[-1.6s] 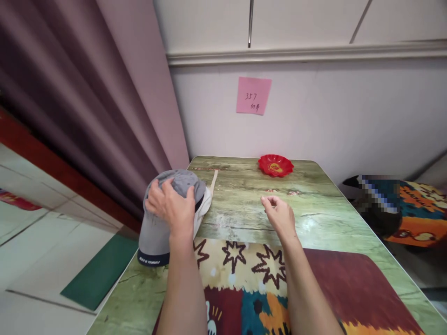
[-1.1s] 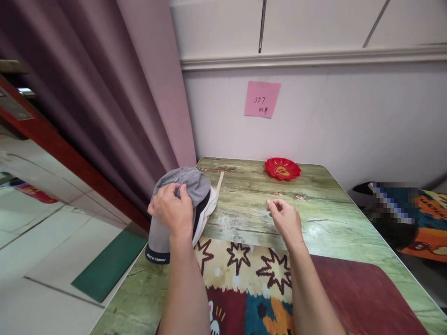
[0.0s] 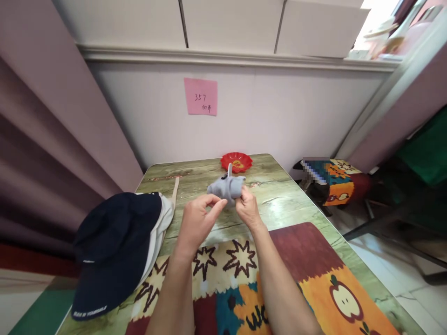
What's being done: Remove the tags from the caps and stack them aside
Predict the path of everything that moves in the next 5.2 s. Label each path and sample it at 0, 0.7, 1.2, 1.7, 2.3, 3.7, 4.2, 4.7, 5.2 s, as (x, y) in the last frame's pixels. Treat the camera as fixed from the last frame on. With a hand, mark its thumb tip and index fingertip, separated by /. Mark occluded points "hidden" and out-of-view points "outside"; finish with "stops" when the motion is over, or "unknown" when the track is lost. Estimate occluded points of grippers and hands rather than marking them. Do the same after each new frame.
gray baseball cap with white 'Always' lettering: (227, 188) (228, 196) (230, 199) stops
left hand: (225, 201)/(224, 208) (218, 210)/(226, 200) (218, 208)/(221, 203) (222, 215)/(223, 211) (217, 202)/(217, 201) (218, 197)/(216, 189) (221, 197)/(219, 189) (222, 198)/(220, 189) (223, 200)/(222, 192)
right hand: (239, 197)/(229, 193) (224, 215)/(226, 213) (244, 212)/(239, 208) (235, 216)/(234, 219) (230, 193)/(229, 197) (234, 187)/(231, 196) (228, 191)/(228, 196) (225, 193)/(227, 201) (225, 195)/(227, 203)

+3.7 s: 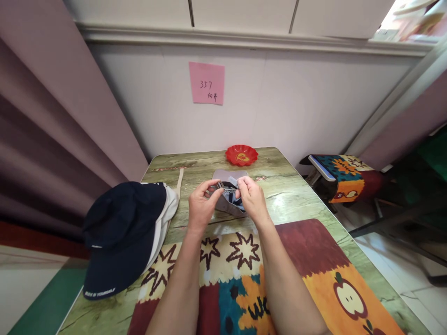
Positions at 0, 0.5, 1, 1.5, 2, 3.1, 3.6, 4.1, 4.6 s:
left hand: (222, 189)/(221, 182) (226, 190)/(223, 181) (226, 191)/(224, 182) (227, 193)/(226, 185) (227, 194)/(226, 185) (226, 191)/(221, 198) (214, 187)/(209, 191) (215, 187)/(212, 191) (221, 188)/(216, 194)
right hand: (239, 180)/(236, 189) (233, 184)/(233, 189) (230, 186)/(232, 194) (230, 188)/(231, 196) (230, 189)/(230, 197) (230, 191)/(229, 198) (233, 201)/(233, 197) (234, 202)/(234, 196) (231, 201)/(231, 192)

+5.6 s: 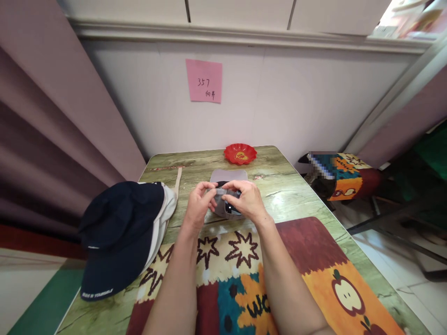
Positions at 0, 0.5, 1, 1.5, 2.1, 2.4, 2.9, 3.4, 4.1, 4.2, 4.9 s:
left hand: (220, 189)/(217, 189) (217, 190)/(214, 196) (220, 192)/(216, 196) (220, 192)/(217, 196) (221, 190)/(218, 192) (218, 189)/(214, 191) (215, 189)/(211, 192) (213, 191)/(209, 195) (219, 188)/(217, 193) (219, 189)/(216, 192) (226, 194)/(222, 196)
right hand: (223, 195)/(222, 190) (245, 184)/(250, 192) (246, 183)/(248, 180) (231, 196)/(232, 199) (224, 197)/(218, 188) (225, 195)/(220, 187) (220, 198)/(217, 191) (220, 199)/(216, 192) (223, 191)/(224, 192) (224, 190)/(226, 191) (227, 191)/(229, 193)

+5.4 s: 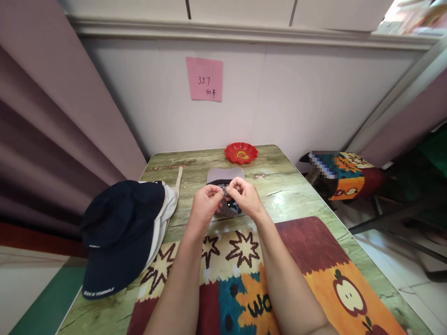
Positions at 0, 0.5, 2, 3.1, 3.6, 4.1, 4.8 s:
right hand: (227, 189)/(230, 192) (228, 191)/(232, 194) (229, 191)/(231, 193) (229, 191)/(233, 193) (232, 193)/(234, 194) (227, 191)/(233, 192) (224, 200)/(222, 189)

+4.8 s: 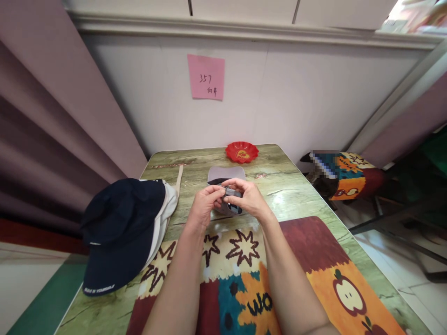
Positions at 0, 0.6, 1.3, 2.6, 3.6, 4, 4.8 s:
left hand: (227, 191)/(225, 193) (219, 187)/(218, 190) (224, 190)/(224, 190) (223, 193)/(223, 197) (220, 194)/(218, 200) (221, 198)/(218, 200) (200, 193)/(199, 183)
right hand: (225, 199)/(222, 187) (226, 193)/(224, 186) (227, 197)/(219, 185) (222, 197)/(221, 192) (235, 196)/(233, 194) (234, 197)/(235, 199) (258, 182)/(251, 175)

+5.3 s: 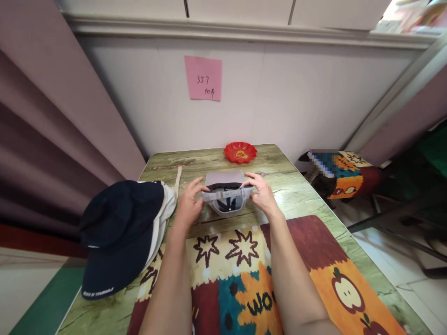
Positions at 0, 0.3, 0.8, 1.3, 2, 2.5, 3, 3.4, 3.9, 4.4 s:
gray baseball cap with white 'Always' lettering: (226, 193) (230, 200) (231, 206) (231, 207) (232, 207) (238, 220) (258, 250) (313, 250) (300, 161) (291, 187)
left hand: (204, 195)/(210, 192) (203, 181)/(204, 178) (213, 186)/(213, 182) (224, 194)/(218, 184) (214, 184)/(213, 178) (229, 200)/(227, 194) (248, 201)/(233, 186) (238, 234)/(238, 238) (236, 245)/(236, 247) (237, 245)/(237, 247)
right hand: (249, 190)/(242, 188) (252, 173)/(246, 167) (243, 180)/(240, 171) (237, 195)/(237, 175) (241, 186)/(240, 178) (251, 205)/(246, 189) (295, 301)/(277, 270) (355, 242)/(341, 234) (323, 174)/(323, 172) (314, 207)/(313, 205)

